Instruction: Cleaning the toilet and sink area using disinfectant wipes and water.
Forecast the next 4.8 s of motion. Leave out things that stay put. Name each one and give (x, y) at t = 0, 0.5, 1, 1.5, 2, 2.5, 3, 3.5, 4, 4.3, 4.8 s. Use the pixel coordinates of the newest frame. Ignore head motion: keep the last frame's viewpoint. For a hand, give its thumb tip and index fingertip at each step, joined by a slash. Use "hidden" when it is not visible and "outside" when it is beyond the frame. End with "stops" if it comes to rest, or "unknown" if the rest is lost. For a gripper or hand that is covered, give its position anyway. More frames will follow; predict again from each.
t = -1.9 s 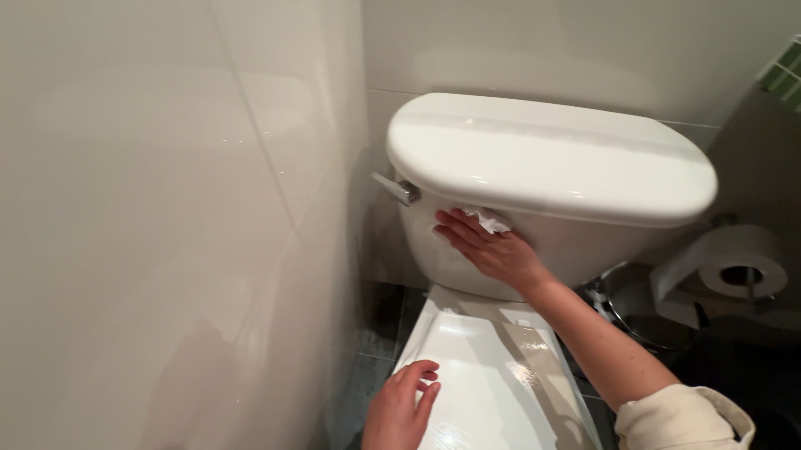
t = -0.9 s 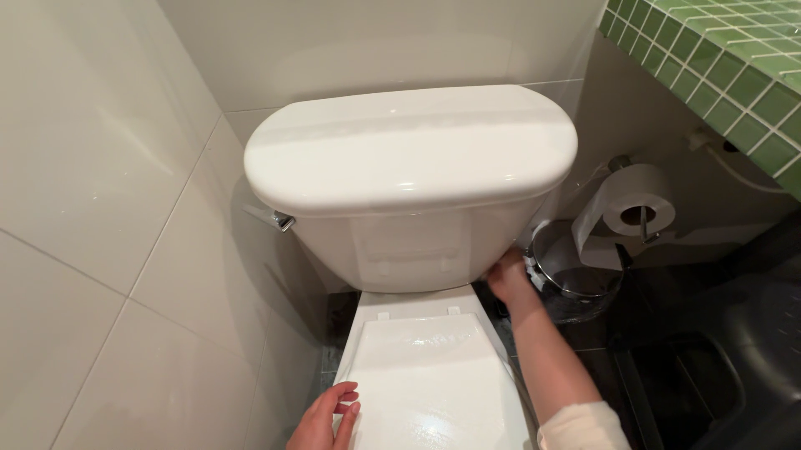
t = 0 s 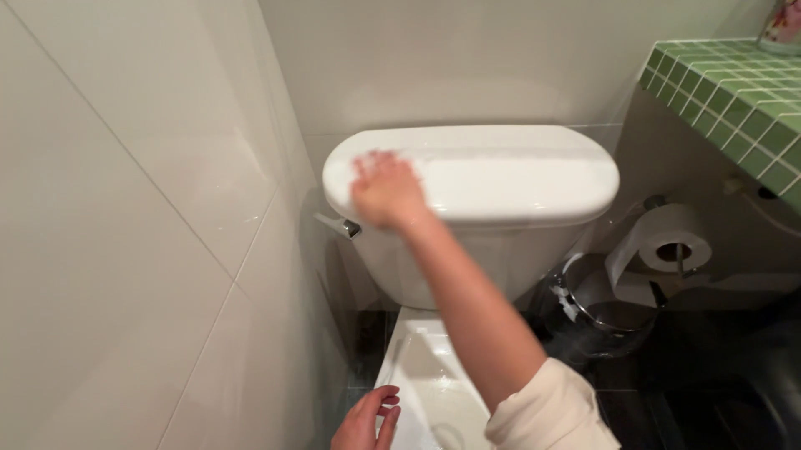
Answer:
white disinfectant wipe: (390, 166) (536, 131) (328, 206) (496, 148) (335, 173) (476, 224) (617, 145) (524, 318) (456, 385) outside outside
left hand: (395, 408)/(397, 390) (398, 407)/(401, 391) (394, 406)/(400, 390) (395, 408)/(402, 394) (387, 410)/(395, 395) (392, 410)/(398, 395) (388, 409)/(395, 396) (386, 414)/(394, 399) (391, 419)/(398, 405) (391, 419)/(397, 405) outside/(405, 428)
right hand: (364, 180)/(366, 157) (506, 140)/(524, 131) (333, 228)/(332, 199) (485, 167)/(486, 148) (323, 223)/(329, 208) (468, 245)/(446, 234) (626, 166)/(605, 147) (529, 306)/(518, 303) (451, 428)/(442, 385) outside outside/(493, 439)

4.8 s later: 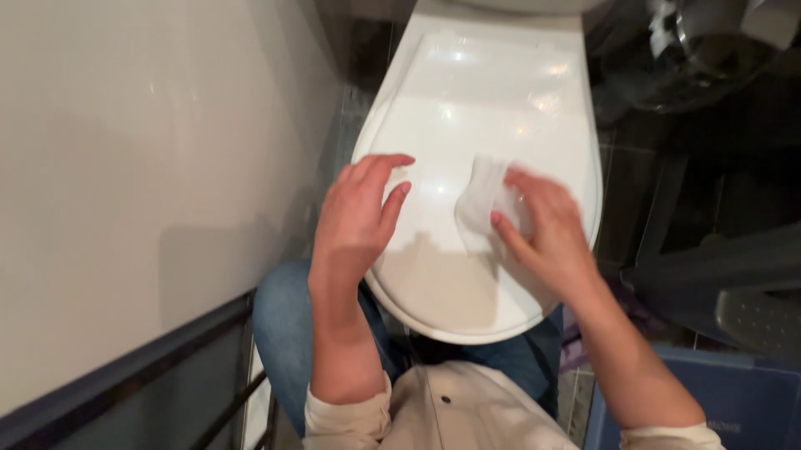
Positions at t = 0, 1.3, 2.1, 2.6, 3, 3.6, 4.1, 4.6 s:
white disinfectant wipe: (491, 202) (410, 252) (535, 314) (475, 135) (463, 82) (525, 282) (486, 307) (561, 301)
left hand: (407, 185)/(410, 160) (428, 263)/(423, 215) (532, 328)/(549, 275) (485, 143)/(474, 98) (482, 89)/(456, 46) (518, 310)/(554, 277) (474, 333)/(475, 279) (335, 239)/(330, 216)
right hand: (494, 221)/(511, 184) (642, 223)/(664, 215) (618, 227)/(640, 214) (607, 228)/(630, 217) (605, 231)/(629, 219) (632, 244)/(656, 239) (513, 323)/(509, 316) (547, 302)/(555, 293)

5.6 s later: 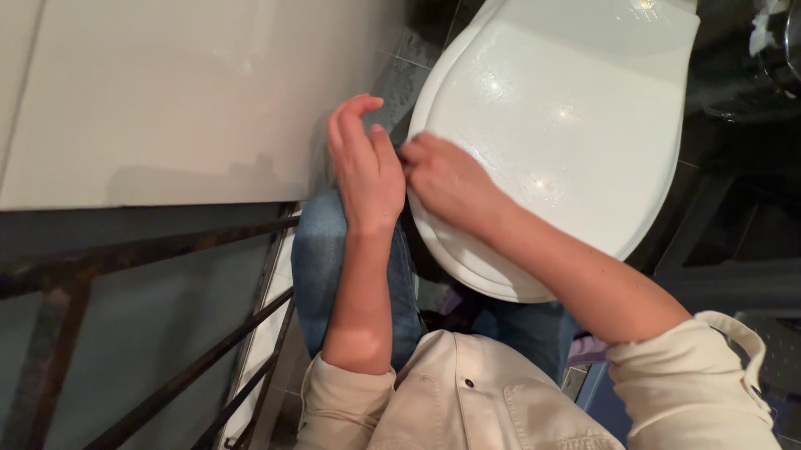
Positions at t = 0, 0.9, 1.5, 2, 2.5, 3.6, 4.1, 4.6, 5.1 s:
white disinfectant wipe: hidden (488, 237) (535, 181) (630, 308) hidden hidden hidden hidden hidden
left hand: (376, 133)/(379, 104) (431, 137)/(445, 130) (467, 206)/(488, 204) (634, 385)/(661, 385) unknown
right hand: (410, 174)/(415, 184) (515, 254)/(489, 235) (540, 216)/(516, 191) (659, 316)/(652, 296) unknown

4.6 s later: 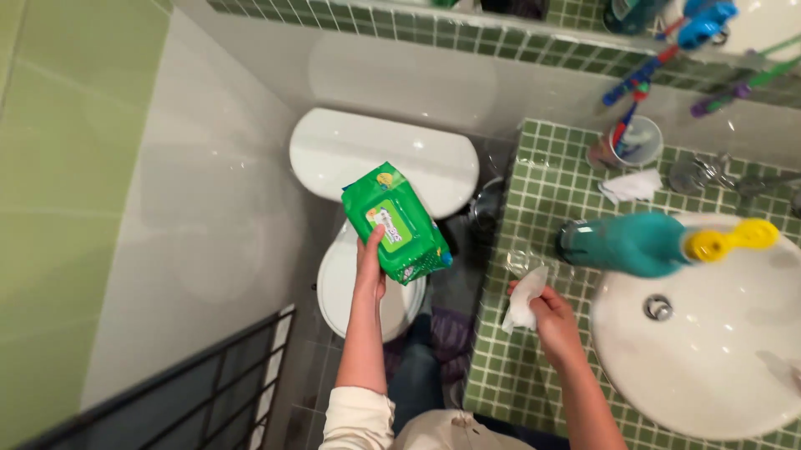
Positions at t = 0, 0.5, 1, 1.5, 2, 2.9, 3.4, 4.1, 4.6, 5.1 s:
white disinfectant wipe: (524, 299) (489, 264) (527, 298) (573, 332) (572, 331) (530, 286) (508, 269) (560, 298) (671, 398) outside
green pack of wipes: (396, 222) (346, 146) (325, 146) stops
teal bottle with yellow cap: (632, 244) (632, 244) (632, 244) (657, 245) (648, 247) (408, 148) (383, 125) (375, 124) stops
left hand: (384, 215)/(371, 217) (339, 134)/(324, 137) (425, 145)/(426, 126) (720, 272)/(762, 228) (694, 261)/(719, 244) (435, 131)/(396, 131) (398, 105)/(360, 100) (598, 294)/(603, 276) (728, 410)/(727, 394) outside
right hand: (531, 300)/(518, 282) (488, 253)/(473, 246) (540, 290)/(518, 285) (595, 331)/(579, 324) (592, 330)/(577, 321) (542, 283)/(530, 271) (522, 265)/(512, 254) (576, 306)/(586, 295) (761, 442)/(771, 432) outside

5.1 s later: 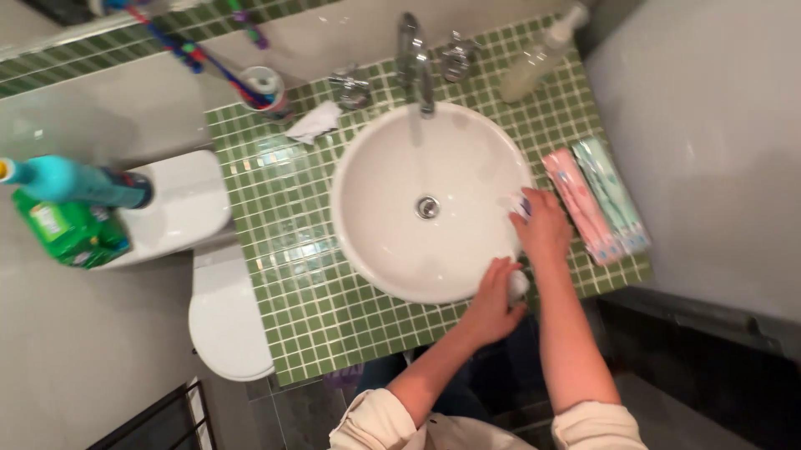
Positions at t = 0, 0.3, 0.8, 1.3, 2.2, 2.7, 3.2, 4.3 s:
small toothpaste tube: (523, 206) (494, 179) (258, 74) (209, 83) (128, 159) (120, 145) stops
cup with toothbrush: (263, 93) (263, 93) (258, 92) (236, 112) (146, 176) (143, 162) stops
pink toothbrush package: (582, 206) (582, 206) (582, 206) (582, 206) (582, 206) (582, 206) (582, 206) (550, 199)
mint green toothbrush package: (611, 196) (611, 196) (611, 196) (611, 196) (611, 196) (611, 196) (611, 196) (581, 195)
left hand: (518, 302)/(516, 264) (387, 226)/(374, 205) (277, 114)/(216, 83) (254, 116)/(207, 96) (176, 175)/(135, 179) (188, 208)/(144, 213) (353, 175)/(340, 160) (558, 208)/(541, 200)
right hand: (514, 214)/(525, 192) (482, 187)/(491, 168) (257, 76)/(273, 55) (212, 99)/(225, 80) (220, 161)/(223, 139) (268, 150)/(271, 133) (423, 186)/(426, 175) (575, 224)/(576, 206)

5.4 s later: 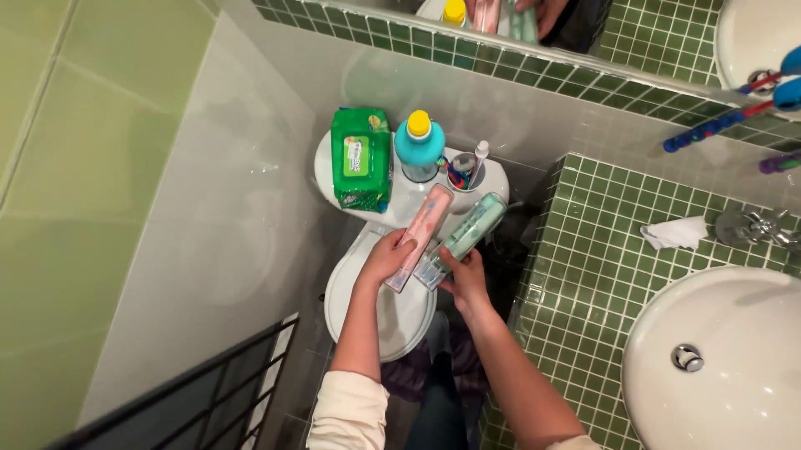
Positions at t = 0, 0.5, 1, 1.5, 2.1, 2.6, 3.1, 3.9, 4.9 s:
pink toothbrush package: (419, 235) (436, 199) (432, 191) (427, 195) stops
mint green toothbrush package: (461, 239) (464, 213) (458, 208) stops
folded white tissue: (675, 233) (675, 233) (675, 233) (675, 233) (668, 231) (550, 305) (419, 282) (438, 203) (438, 203)
left hand: (420, 242)/(414, 231) (423, 226)/(420, 198) (411, 211)/(411, 190) (434, 211)/(437, 192) (559, 251)/(564, 238) (554, 322)/(547, 301) (395, 296)/(390, 278) (402, 295)/(401, 281) outside
right hand: (439, 244)/(458, 245) (442, 214)/(475, 218) (437, 212)/(471, 214) (450, 224)/(483, 211) (650, 248)/(655, 234) (562, 311)/(570, 293) (428, 276)/(439, 267) (463, 268)/(482, 248) outside

